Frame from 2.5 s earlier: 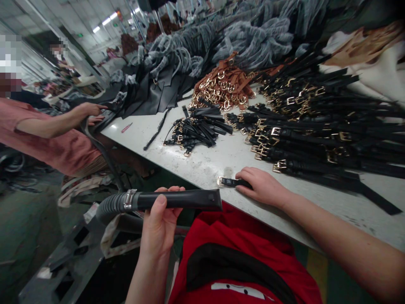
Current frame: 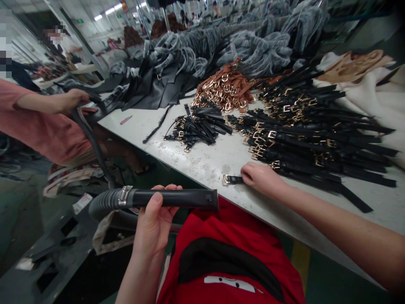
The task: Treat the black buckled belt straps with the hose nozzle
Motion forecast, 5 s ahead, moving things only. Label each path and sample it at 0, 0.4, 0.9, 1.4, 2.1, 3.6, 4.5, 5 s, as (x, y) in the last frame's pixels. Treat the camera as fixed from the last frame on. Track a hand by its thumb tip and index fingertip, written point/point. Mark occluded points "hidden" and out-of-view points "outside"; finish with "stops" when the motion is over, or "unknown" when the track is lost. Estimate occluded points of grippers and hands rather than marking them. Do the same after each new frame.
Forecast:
black strap with gold buckle: (242, 180) (242, 182) (239, 181) (240, 180) (245, 195) (240, 190) stops

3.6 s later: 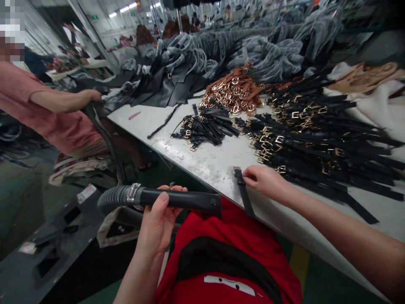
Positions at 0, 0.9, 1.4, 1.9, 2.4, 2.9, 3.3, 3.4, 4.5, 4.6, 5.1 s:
black hose nozzle with grey ribbed hose: (179, 200) (181, 199) (182, 200) (181, 200) (223, 175) (225, 174) (211, 174) (201, 178) (209, 173) (197, 175) (204, 179)
black strap with gold buckle: (244, 192) (244, 190) (242, 191) (245, 179) (254, 185) (250, 186) stops
left hand: (166, 192)/(167, 188) (169, 191)/(170, 186) (168, 193)/(169, 188) (168, 193)/(168, 189) (218, 169)/(209, 167) (225, 170)/(214, 166) (204, 169)/(197, 167) (198, 170)/(192, 168) (200, 165)/(195, 166) (191, 166)/(186, 166) (195, 171)/(191, 168)
right hand: (245, 178)/(244, 181) (248, 179)/(250, 182) (250, 177)/(253, 182) (250, 181)/(248, 180) (253, 186)/(247, 184) (253, 186)/(247, 183) (253, 186)/(247, 183) (253, 186)/(247, 183) (253, 186)/(247, 183) (253, 186)/(248, 183) (255, 187)/(248, 187)

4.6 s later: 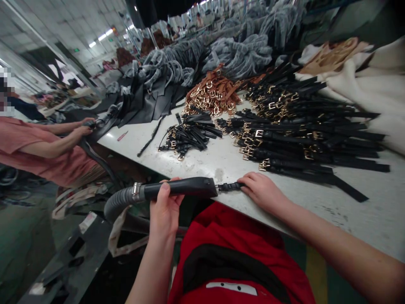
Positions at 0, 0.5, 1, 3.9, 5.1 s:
black hose nozzle with grey ribbed hose: (180, 188) (184, 192) (213, 175) (164, 207) (186, 179)
black strap with gold buckle: (238, 186) (239, 187) (241, 186) (235, 193) (226, 184)
left hand: (171, 181)/(170, 181) (172, 188)/(171, 184) (207, 167)/(201, 167) (142, 204)/(146, 201) (177, 175)/(174, 175)
right hand: (244, 186)/(239, 184) (244, 187)/(239, 187) (243, 185)/(240, 187) (240, 192)/(240, 191) (229, 183)/(225, 184)

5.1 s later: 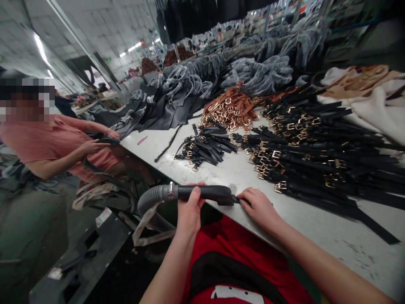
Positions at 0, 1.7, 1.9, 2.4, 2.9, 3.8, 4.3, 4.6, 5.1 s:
black hose nozzle with grey ribbed hose: (204, 193) (204, 194) (191, 192) (228, 191) (209, 190) (205, 194) (223, 193) (221, 193) (201, 194)
black strap with gold buckle: (239, 200) (240, 203) (240, 202) (249, 203) (243, 201) hidden hidden hidden (243, 206)
left hand: (197, 189)/(193, 188) (186, 186)/(186, 189) (185, 185)/(181, 184) (222, 187)/(214, 183) (204, 184)/(199, 181) (188, 186)/(187, 187) (207, 186)/(202, 187) (212, 187)/(206, 186) (196, 186)/(191, 185)

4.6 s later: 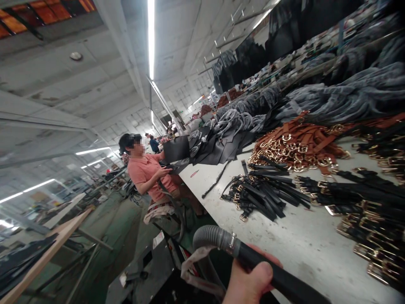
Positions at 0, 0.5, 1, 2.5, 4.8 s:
black hose nozzle with grey ribbed hose: (283, 280) (251, 266) (293, 290) (228, 260) (216, 285)
left hand: (266, 265)/(258, 255) (243, 254)/(239, 245) (278, 272)/(269, 260) (215, 246)/(219, 244) (196, 263)/(202, 259)

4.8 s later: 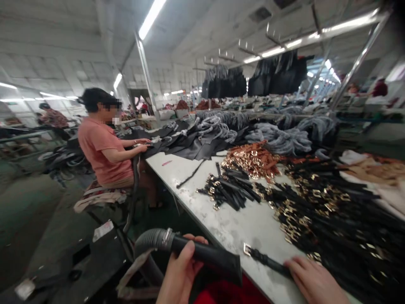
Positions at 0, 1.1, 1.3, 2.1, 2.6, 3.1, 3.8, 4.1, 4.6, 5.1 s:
black hose nozzle with grey ribbed hose: (206, 254) (245, 232) (238, 230) (246, 234) (256, 235) (225, 234) (262, 238) (262, 238) (245, 233) (228, 238)
black strap with gold buckle: hidden (270, 259) (269, 258) (266, 258) (274, 258) (276, 265) (281, 267) (284, 265) (278, 265) (277, 267)
left hand: (189, 238)/(188, 236) (248, 227)/(239, 223) (235, 221)/(226, 219) (253, 226)/(245, 223) (248, 223)/(239, 221) (220, 224)/(213, 220) (257, 228)/(249, 225) (253, 225)/(245, 224) (244, 225)/(236, 222) (224, 228)/(217, 223)

